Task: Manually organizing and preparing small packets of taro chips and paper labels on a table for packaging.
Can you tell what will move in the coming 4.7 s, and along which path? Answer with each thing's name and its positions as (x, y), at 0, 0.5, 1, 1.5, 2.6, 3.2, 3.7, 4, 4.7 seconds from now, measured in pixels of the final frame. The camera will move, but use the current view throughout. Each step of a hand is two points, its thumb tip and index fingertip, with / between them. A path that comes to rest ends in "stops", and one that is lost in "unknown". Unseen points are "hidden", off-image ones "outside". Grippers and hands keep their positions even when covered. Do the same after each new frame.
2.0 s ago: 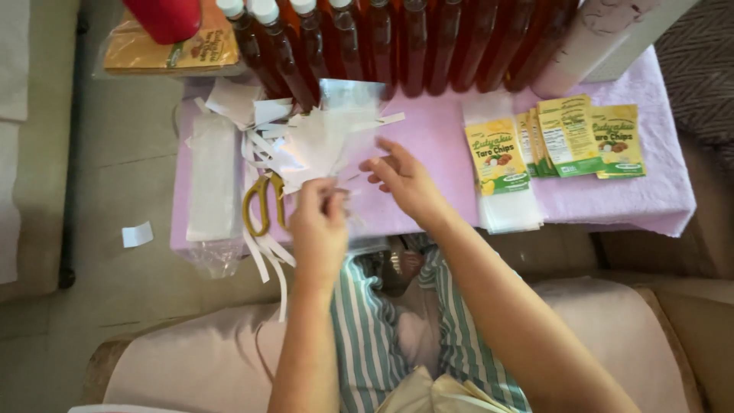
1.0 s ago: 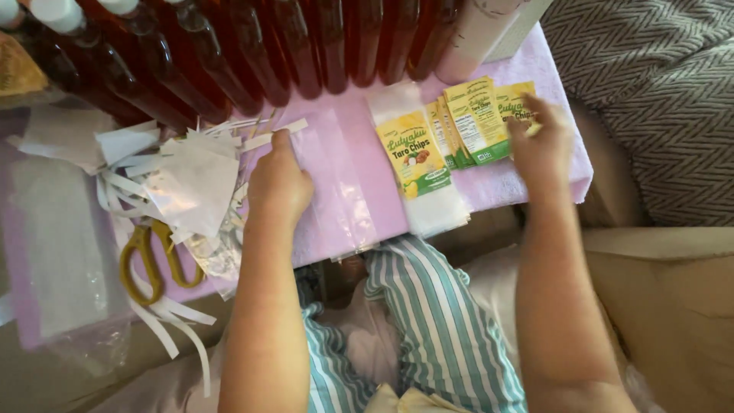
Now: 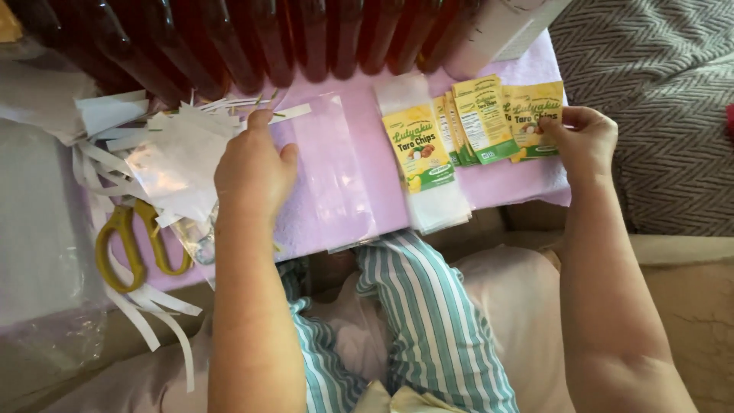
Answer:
yellow taro chips label: (533, 120) (421, 141) (374, 180) (369, 191) stops
left hand: (286, 148)/(266, 116) (369, 128)/(366, 111) (337, 147)/(344, 142) (331, 166)/(337, 164) (335, 167)/(334, 173) (330, 166)/(330, 173) stops
right hand: (543, 122)/(551, 115) (438, 134)/(451, 127) (351, 140)/(363, 135) (345, 160)/(356, 153) (343, 167)/(350, 159) (343, 167)/(349, 160) (344, 173)/(351, 164) stops

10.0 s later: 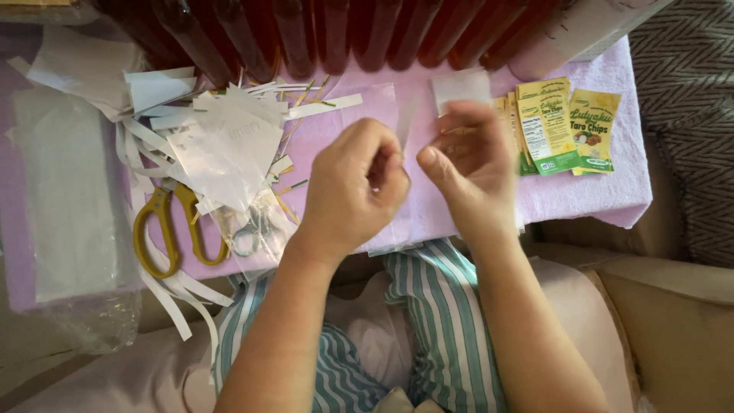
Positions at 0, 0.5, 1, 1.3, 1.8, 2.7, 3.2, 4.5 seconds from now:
yellow taro chips label: (406, 128) (417, 128) (417, 116) (415, 115) (391, 139) (380, 164) stops
left hand: (397, 154)/(394, 161) (378, 155)/(380, 158) (364, 126)/(368, 132) (368, 126)/(379, 116) (370, 140)/(382, 118) (359, 170)/(356, 161) (359, 179)/(360, 164) (359, 181)/(359, 149)
right hand: (413, 146)/(446, 110) (422, 140)/(416, 138) (431, 136)/(419, 130) (429, 136)/(414, 125) (408, 142)/(417, 115) (396, 170)/(404, 152) (398, 176)/(402, 156) (405, 173)/(394, 149)

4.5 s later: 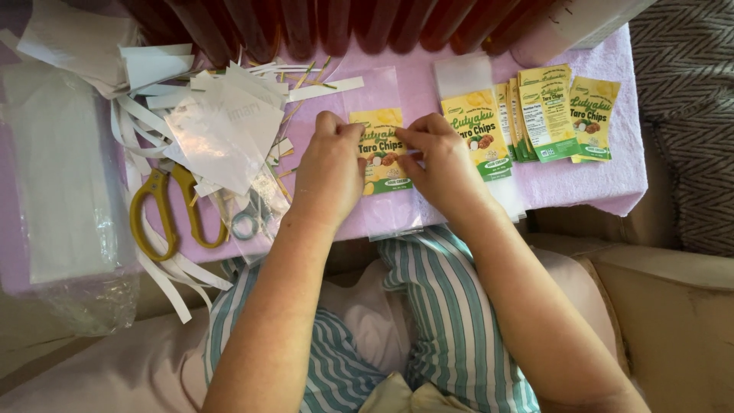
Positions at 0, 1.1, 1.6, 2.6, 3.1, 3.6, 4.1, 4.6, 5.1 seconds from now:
clear plastic bag: (383, 155) (383, 155) (383, 155) (383, 155) (387, 149) (475, 148) (474, 141) stops
yellow taro chips label: (381, 151) (358, 120) (374, 134) (362, 145) (382, 147) (473, 139) stops
white label backing paper: hidden (381, 150) (393, 170) (99, 56) (80, 44) stops
clear plastic bag: (234, 176) (234, 176) (234, 176) (234, 176) (234, 176) (234, 176) (207, 164) (357, 141) (365, 154)
left hand: (359, 164)/(359, 132) (356, 169)/(365, 152) (368, 182)/(374, 184) (112, 94)/(122, 85) (171, 108)/(162, 97) (218, 165)/(165, 118) (174, 144)/(180, 142) (324, 125)/(323, 115) (331, 123)/(317, 94)
right hand: (405, 157)/(395, 133) (379, 117)/(355, 114) (375, 119)/(355, 116) (342, 164)/(350, 117) (377, 158)/(400, 87) (472, 144)/(509, 84) (490, 137)/(511, 104) (574, 131)/(621, 116) (578, 118)/(602, 115)

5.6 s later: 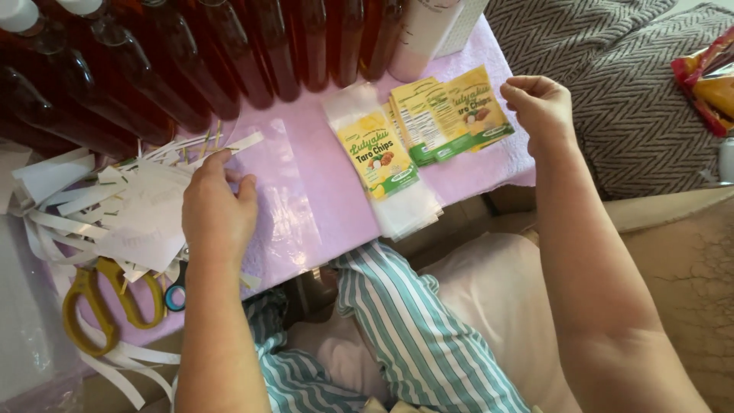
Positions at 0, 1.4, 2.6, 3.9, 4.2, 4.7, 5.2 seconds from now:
yellow taro chips label: (473, 109) (537, 85) (465, 84) (289, 216) (307, 229) stops
small stack of yellow labels: (475, 116) (514, 106) (459, 107) (448, 128) stops
left hand: (249, 178)/(228, 155) (255, 183)/(238, 157) (276, 269)/(307, 208) (279, 177)/(277, 173) (289, 198)/(292, 190) (287, 205)/(292, 200) (288, 204)/(291, 200)
right hand: (499, 89)/(509, 85) (525, 96)/(524, 98) (489, 96)/(478, 111) (293, 185)/(296, 175) (295, 192)/(306, 178) (297, 199)/(307, 183) (296, 200)/(306, 174)

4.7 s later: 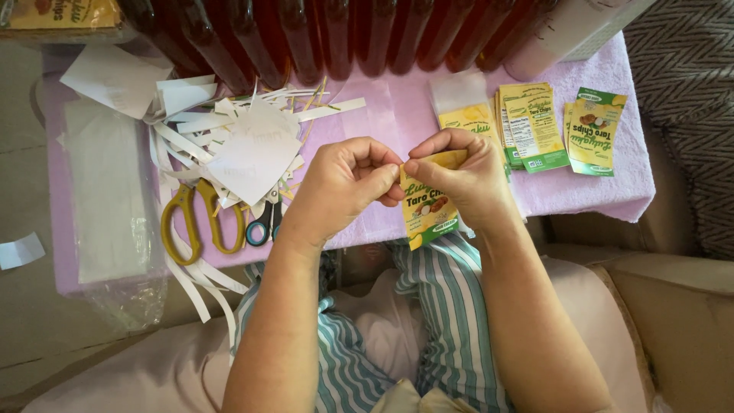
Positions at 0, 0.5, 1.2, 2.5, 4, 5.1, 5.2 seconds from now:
right hand: (402, 170)/(413, 156) (401, 170)/(416, 148) (401, 173)/(412, 136) (403, 183)/(412, 129) (402, 169)/(417, 120) stops

